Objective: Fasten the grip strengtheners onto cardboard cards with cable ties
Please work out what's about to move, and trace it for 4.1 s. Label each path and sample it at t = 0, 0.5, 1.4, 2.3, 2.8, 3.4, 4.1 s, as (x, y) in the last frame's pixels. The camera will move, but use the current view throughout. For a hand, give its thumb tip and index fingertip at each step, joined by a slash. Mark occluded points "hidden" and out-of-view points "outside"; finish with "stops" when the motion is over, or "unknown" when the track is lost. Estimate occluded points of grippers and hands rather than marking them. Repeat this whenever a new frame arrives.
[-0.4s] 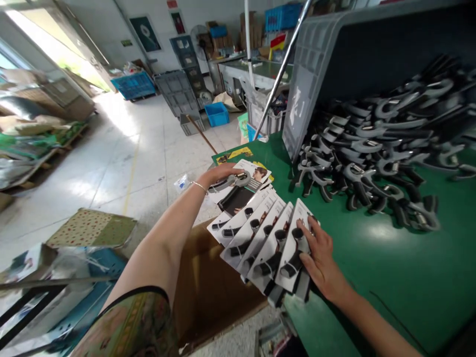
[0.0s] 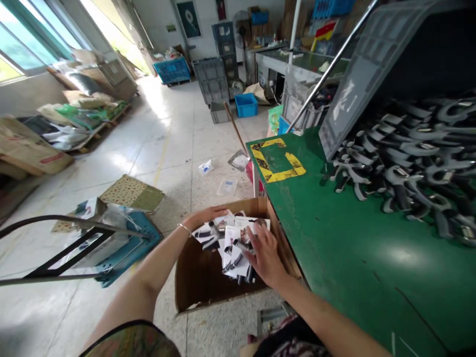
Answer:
bunch of carded grip strengtheners: (229, 243) (237, 254) stops
large gray plastic bin: (413, 84) (413, 84) (413, 84) (413, 84) (435, 94) (417, 107) outside
pile of gray and black grip strengtheners: (413, 159) (413, 159) (413, 159) (413, 159) (413, 159) (409, 178) (461, 188)
right hand: (248, 253)/(251, 232) (256, 311)/(250, 301) outside unknown

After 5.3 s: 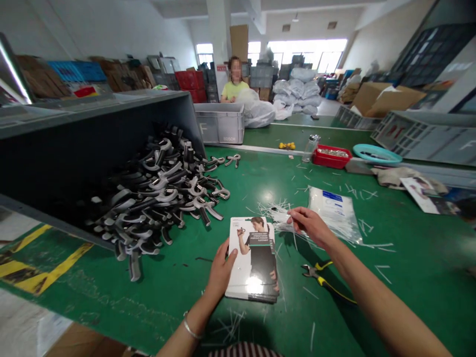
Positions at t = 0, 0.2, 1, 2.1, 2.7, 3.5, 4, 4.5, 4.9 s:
printed cardboard card: (251, 257) (240, 247) (226, 253) (234, 255) (230, 263) (229, 254) (234, 251) (241, 245) (244, 255)
white cable tie: (291, 224) (289, 237) (237, 233) (242, 241) (242, 250) (232, 249) (240, 245) (249, 239) hidden
left hand: (237, 250)/(235, 238) (225, 244)/(225, 234) (212, 246)/(211, 239) (229, 270)/(239, 266) (231, 264)/(239, 250) (223, 261)/(224, 255) (222, 255)/(222, 244) (225, 245)/(225, 239) (219, 245)/(222, 240)
right hand: (293, 213)/(290, 215) (289, 218)/(288, 220) (237, 235)/(239, 235) (241, 243)/(240, 244) (242, 251)/(242, 251) (236, 255)/(230, 252) (248, 242)/(246, 244) (301, 230)/(301, 234) (301, 225)/(300, 232)

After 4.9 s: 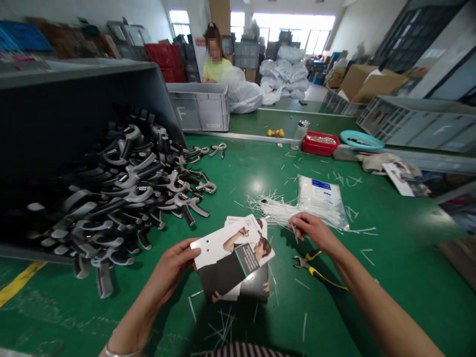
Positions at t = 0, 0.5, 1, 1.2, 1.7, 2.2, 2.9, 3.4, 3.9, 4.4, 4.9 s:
printed cardboard card: (232, 257) (238, 268) (239, 263) (235, 265) (230, 261) (230, 263) (230, 269) (234, 275) (231, 274) (232, 259) (234, 261)
white cable tie: (295, 232) (290, 223) (255, 221) (243, 237) (237, 244) (232, 229) (214, 240) (213, 248) (210, 255) (205, 245) hidden
left hand: (203, 249)/(206, 242) (205, 254)/(209, 248) (214, 244)/(218, 237) (213, 245)/(218, 238) (210, 241)/(216, 234) (202, 237)/(213, 241) (201, 259)/(208, 255) (208, 262)/(215, 257) (205, 263)/(203, 247) (209, 251)/(210, 247) unknown
right hand: (292, 219)/(291, 226) (289, 215)/(289, 221) (250, 225)/(250, 224) (236, 238)/(233, 234) (236, 242)/(226, 235) (223, 235)/(223, 235) (214, 241)/(213, 241) (214, 250)/(212, 250) (211, 262)/(209, 257) (236, 218)/(232, 220) (180, 214)/(184, 211)

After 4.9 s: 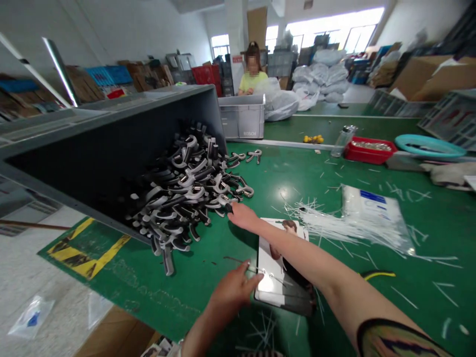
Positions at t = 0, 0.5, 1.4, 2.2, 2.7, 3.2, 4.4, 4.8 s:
white cable tie: hidden hidden (285, 242) (285, 241) (283, 244) (276, 246) hidden hidden
gray and black grip strengthener: (228, 205) (285, 237) (290, 254) (289, 254) (287, 247) (284, 251) stops
right hand: (228, 213)/(231, 211) (305, 242)/(289, 242) (290, 246)/(289, 248) (286, 245)/(286, 250) (290, 240)/(286, 227) (290, 249)/(284, 245) (281, 268)/(283, 271) (282, 266)/(287, 271)

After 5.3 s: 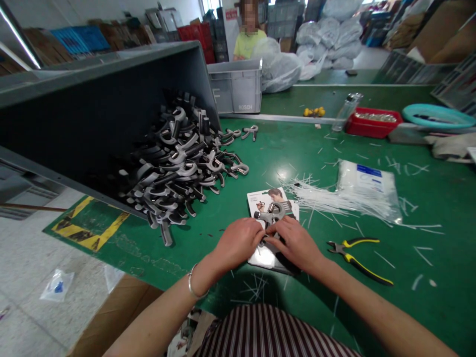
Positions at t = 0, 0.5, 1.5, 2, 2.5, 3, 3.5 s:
yellow and black cutting pliers: (353, 255) (353, 255) (300, 233) (295, 230) (292, 224) (281, 231) (281, 230)
printed cardboard card: (272, 230) (272, 230) (271, 218) stops
left hand: (265, 232)/(263, 240) (265, 243)/(261, 233) (266, 223)/(260, 218) (264, 223)/(259, 218) (261, 220)/(259, 220) stops
right hand: (268, 237)/(270, 237) (271, 234)/(271, 237) (305, 242)/(298, 225) (298, 237)/(293, 213) (297, 229)/(292, 216) (293, 231)/(278, 212) (291, 234)/(277, 212)

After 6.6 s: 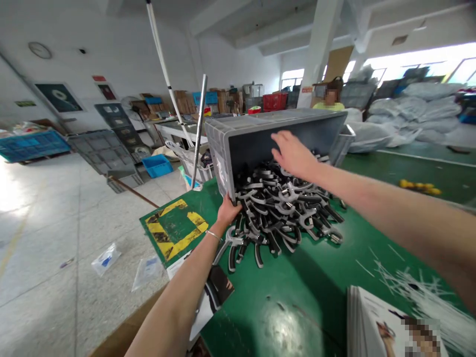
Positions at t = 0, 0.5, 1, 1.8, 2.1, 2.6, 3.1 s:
stack of printed cards: (394, 327) (394, 327) (394, 327) (394, 327) outside outside outside
pile of gray and black grip strengtheners: (281, 206) (293, 200) (291, 199) (294, 202) stops
right hand: (273, 153)/(273, 138) (266, 218)/(263, 204) (274, 214)/(275, 200) (466, 310)/(441, 278) outside outside outside

